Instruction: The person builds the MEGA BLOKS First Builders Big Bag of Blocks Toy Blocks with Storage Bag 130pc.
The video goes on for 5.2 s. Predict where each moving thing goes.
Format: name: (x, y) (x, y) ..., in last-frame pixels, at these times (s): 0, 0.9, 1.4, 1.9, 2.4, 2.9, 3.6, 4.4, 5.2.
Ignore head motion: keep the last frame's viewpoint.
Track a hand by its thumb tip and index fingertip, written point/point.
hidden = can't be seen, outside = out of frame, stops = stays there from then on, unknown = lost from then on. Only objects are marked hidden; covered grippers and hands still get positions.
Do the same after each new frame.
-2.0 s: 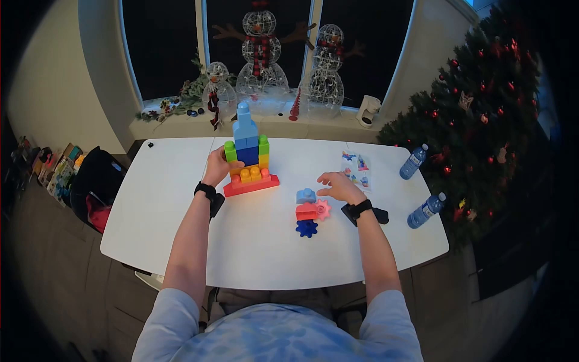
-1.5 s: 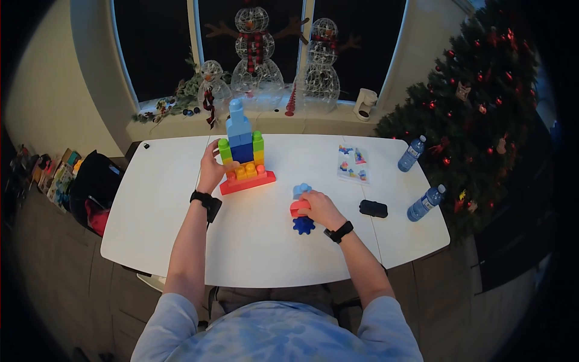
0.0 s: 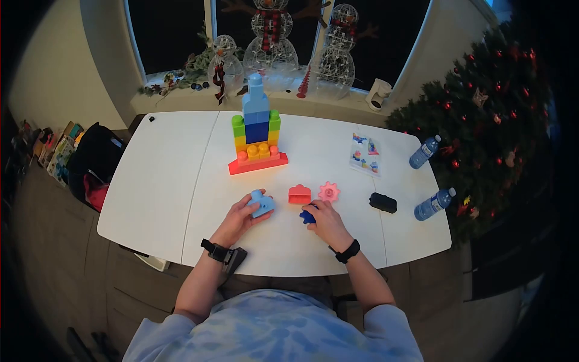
light blue block: (262, 205) (259, 189) (251, 189) (247, 191) (232, 178) (226, 178) stops
dark blue gear: (308, 215) (263, 203) (255, 205) (252, 200) (236, 186) stops
coral red block: (299, 195) (299, 195) (299, 195) (299, 195) (299, 195) (307, 197) (294, 190) (285, 195) (274, 193)
pink gear: (328, 192) (328, 192) (328, 192) (328, 192) (328, 194) (327, 192) (301, 197) (297, 195) (286, 199)
left hand: (258, 200)/(264, 188) (252, 187)/(266, 185) (245, 188)/(258, 184) (257, 201)/(256, 188) (242, 195)/(233, 167) (315, 186)/(289, 174) (284, 181)/(291, 175) (289, 196)/(283, 167) (274, 188)/(277, 171)
right hand: (309, 225)/(305, 208) (264, 213)/(265, 191) (257, 215)/(256, 192) (255, 212)/(253, 191) (329, 188)/(330, 172) (327, 202)/(326, 178) (297, 206)/(304, 175) (287, 208)/(295, 177) (287, 210)/(285, 185)

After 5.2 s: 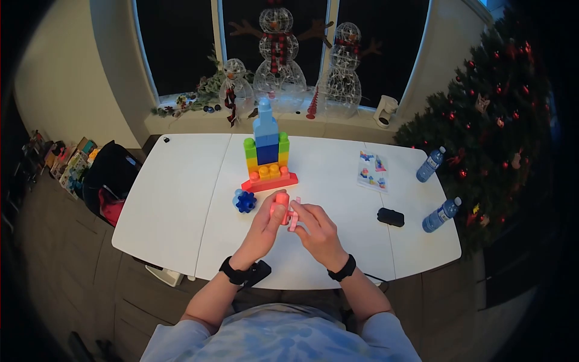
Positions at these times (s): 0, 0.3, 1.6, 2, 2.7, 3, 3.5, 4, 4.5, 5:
light blue block: (238, 196) (238, 196) (238, 196) (243, 190) (252, 179) (263, 167) stops
dark blue gear: (245, 202) (245, 202) (245, 202) (245, 202) (251, 187) (261, 176) stops
coral red block: (281, 207) (288, 212) (289, 221) (291, 201) (313, 207) (313, 205) (309, 208) (307, 184) (278, 163) (276, 165)
pink gear: (294, 214) (304, 214) (304, 217) (300, 201) (319, 212) (319, 210) (316, 201) (312, 192) (282, 169) (279, 170)
left hand: (282, 204)/(285, 189) (295, 218)/(287, 184) (301, 232)/(288, 190) (263, 186)/(250, 166) (256, 196)/(248, 167) (264, 184)/(261, 155) (263, 182)/(262, 155) (267, 185)/(261, 156) stops
right hand: (295, 225)/(292, 201) (312, 225)/(308, 205) (305, 224)/(306, 212) (303, 205)/(303, 198) (325, 202)/(330, 197) (310, 214)/(316, 194) (304, 219)/(311, 195) (304, 194)/(312, 175) (274, 174)/(284, 153) (278, 169)/(279, 155)

